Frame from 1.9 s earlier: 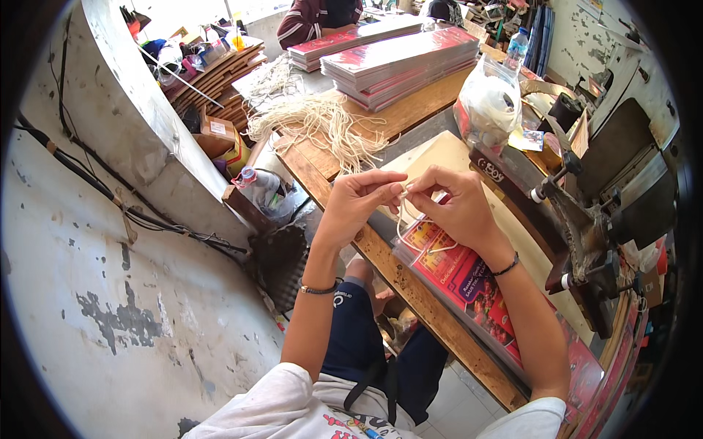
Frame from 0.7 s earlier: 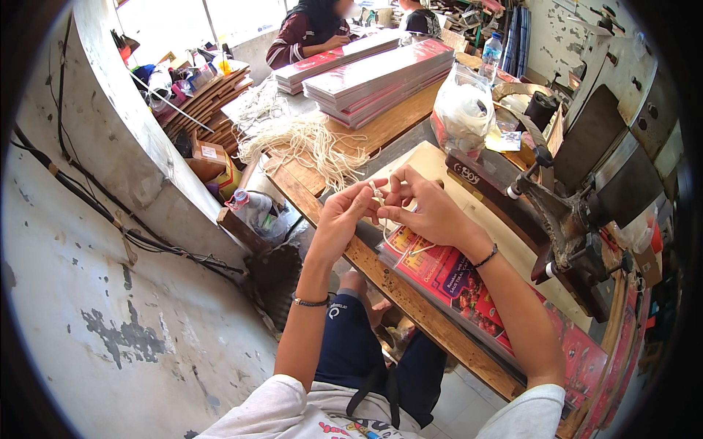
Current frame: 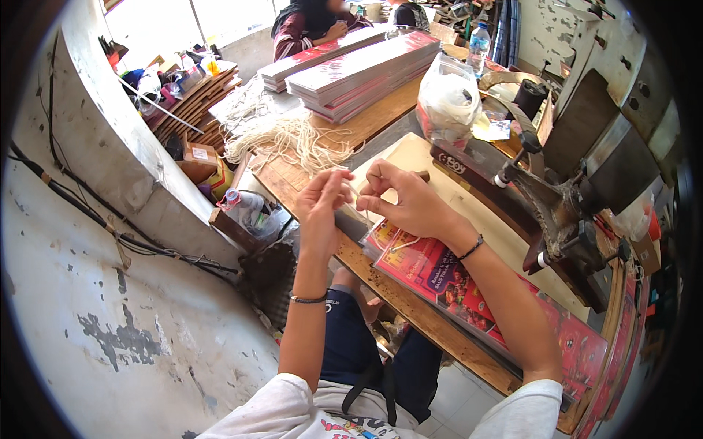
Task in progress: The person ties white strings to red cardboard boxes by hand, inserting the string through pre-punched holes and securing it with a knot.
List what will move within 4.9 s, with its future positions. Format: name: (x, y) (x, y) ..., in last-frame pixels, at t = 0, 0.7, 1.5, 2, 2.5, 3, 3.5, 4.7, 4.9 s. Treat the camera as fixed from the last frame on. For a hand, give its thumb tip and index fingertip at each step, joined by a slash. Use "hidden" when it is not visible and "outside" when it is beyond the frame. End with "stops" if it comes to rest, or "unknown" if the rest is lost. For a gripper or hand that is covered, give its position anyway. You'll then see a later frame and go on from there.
long red printed cardboard panel: (485, 303) (485, 303) (485, 303) (485, 303) (489, 307) (491, 303) (499, 308) (621, 346) (615, 350)
white string: (368, 214) (386, 229) (441, 235) (441, 235) (441, 235) (444, 243) (459, 239) hidden hidden
left hand: (335, 173)/(349, 173) outside (403, 249)/(401, 226) (404, 248)/(407, 244) (384, 224)/(389, 205) (373, 212)/(382, 196) (380, 216)/(384, 194) (380, 217)/(384, 198) (380, 217)/(385, 201)
right hand: (360, 201)/(374, 190) (353, 186)/(358, 185) (386, 143)/(387, 152) (451, 316)/(459, 271) (524, 388)/(561, 330) (527, 389)/(564, 340) (530, 402)/(566, 350) (602, 383)/(623, 368) (587, 388)/(614, 369)

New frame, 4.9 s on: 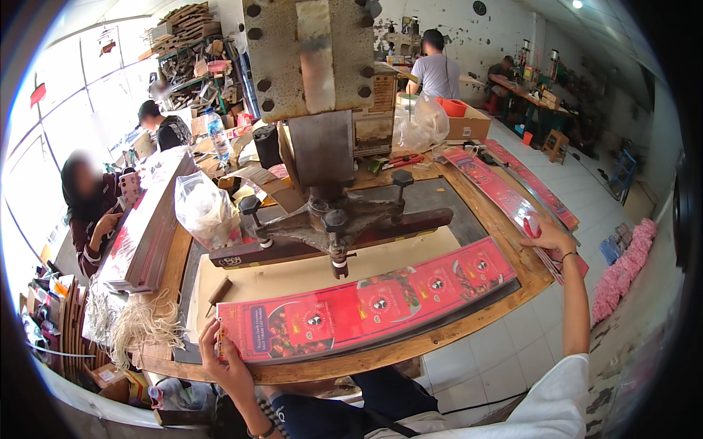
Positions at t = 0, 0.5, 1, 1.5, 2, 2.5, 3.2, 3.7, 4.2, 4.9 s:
long red printed cardboard panel: (513, 204) (514, 207) (518, 212) (522, 209) (515, 200) (483, 231) stops
white string: hidden hidden hidden hidden hidden hidden (178, 309) (108, 239) (198, 280) (322, 311)
right hand: (523, 247)/(529, 212) (532, 246)/(540, 219) (537, 251)/(544, 226) (537, 246)/(549, 227) (543, 227)/(550, 217) (237, 343)/(235, 333) (188, 295)/(187, 295) (127, 163)/(111, 165) (191, 172)/(143, 171) (243, 320)/(246, 295)

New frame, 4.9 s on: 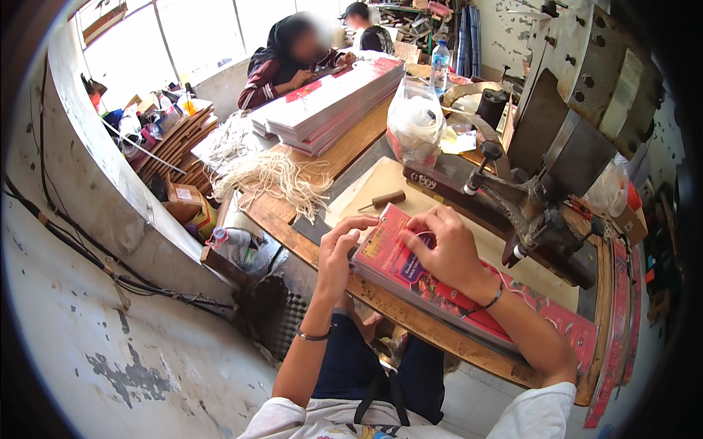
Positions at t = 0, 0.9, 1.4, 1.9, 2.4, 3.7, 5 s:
long red printed cardboard panel: (478, 294) (472, 299) (468, 304) (472, 306) (486, 305) (479, 339) (473, 340)
white string: (472, 280) (408, 240) (451, 261) (453, 252) (435, 234) (425, 295) (310, 314)
left hand: (356, 233)/(375, 224) (368, 225)/(378, 214) (370, 232)/(376, 225) (385, 240)/(381, 226) (371, 255)/(363, 250) (356, 311)/(373, 299) (222, 310)/(227, 306)
right hand: (402, 237)/(416, 219) (396, 238)/(392, 227) (386, 232)/(385, 220) (398, 224)/(398, 215) (416, 219)/(414, 214) (380, 308)/(371, 295) (376, 310)/(374, 305)

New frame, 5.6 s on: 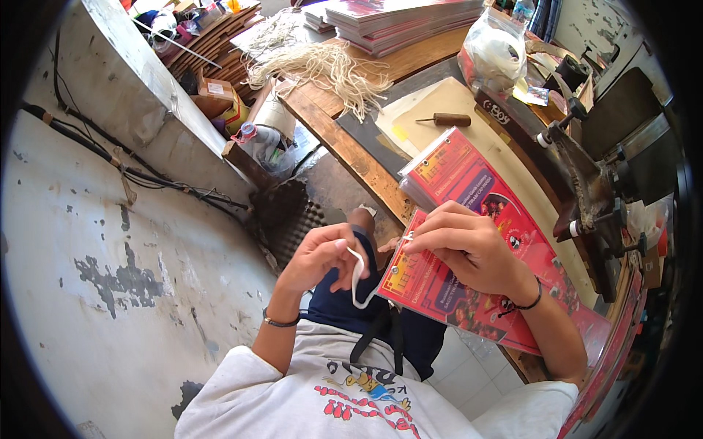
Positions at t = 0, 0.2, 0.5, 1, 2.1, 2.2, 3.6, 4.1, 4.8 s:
white string: (362, 299) (382, 256) (387, 247) (378, 237) (354, 241) (357, 236) (400, 235) (396, 247) (409, 231)
left hand: (337, 236)/(342, 254) (353, 241)/(345, 259) (375, 261)/(348, 268) (391, 298)/(398, 268) (328, 221)/(333, 225) (323, 212)/(329, 216) (416, 206)/(420, 196) (414, 226)/(420, 219) (414, 229)/(417, 224)
right hand: (431, 247)/(409, 246) (423, 263)/(404, 252) (415, 274)/(393, 259) (410, 277)/(393, 264) (405, 265)/(393, 238) (405, 265)/(392, 234) (432, 215)/(432, 197) (427, 232)/(421, 214) (430, 226)/(438, 215)

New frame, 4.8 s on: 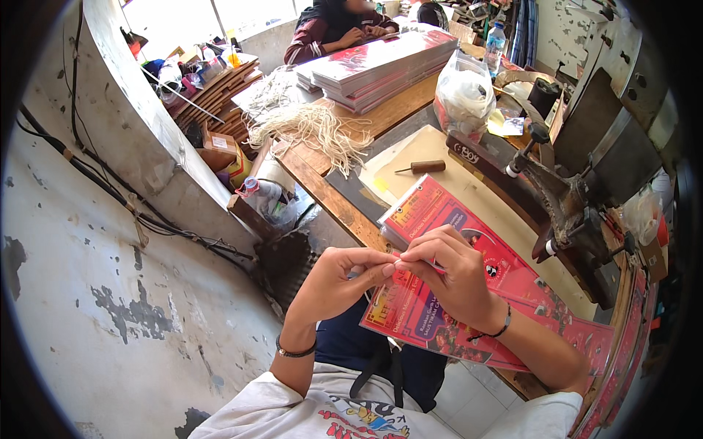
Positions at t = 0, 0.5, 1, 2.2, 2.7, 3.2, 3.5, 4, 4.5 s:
left hand: (391, 268)/(396, 264) (391, 273)/(394, 268) (355, 268)/(364, 267) (378, 269)/(387, 255) (387, 273)/(389, 261) (380, 263)/(375, 262) (383, 260)/(379, 262) (380, 265)/(381, 263) (380, 269)/(384, 256)
right hand: (405, 263)/(410, 253) (406, 254)/(411, 245) (396, 271)/(401, 262) (399, 265)/(403, 257) (396, 265)/(400, 253) (393, 270)/(395, 259) (393, 275)/(398, 263) stops

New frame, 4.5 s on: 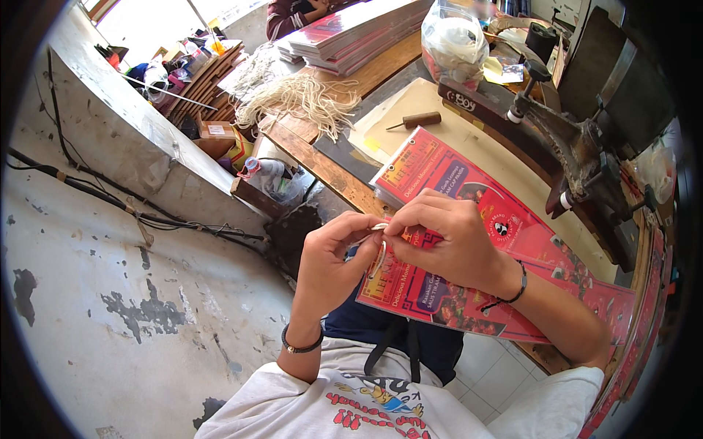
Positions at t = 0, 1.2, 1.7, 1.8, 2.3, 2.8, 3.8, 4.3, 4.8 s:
white string: (379, 241) (378, 230) (376, 235) (375, 235) (382, 241) (389, 235) (375, 237) (385, 252) (355, 242)
left hand: (377, 236)/(381, 221) (380, 232)/(379, 218) (387, 238)/(381, 228) (386, 237)/(381, 229) (386, 231)/(384, 211) (384, 229)/(382, 220) (357, 193)/(356, 197) (385, 217)/(372, 219) (317, 203)/(330, 205)
right hand: (392, 239)/(394, 230) (401, 224)/(399, 211) (396, 229)/(399, 215) (396, 230)/(399, 216) (394, 231)/(396, 214) (384, 261)/(384, 243) (383, 259)/(392, 247) (387, 262)/(398, 260) (384, 260)/(381, 244)

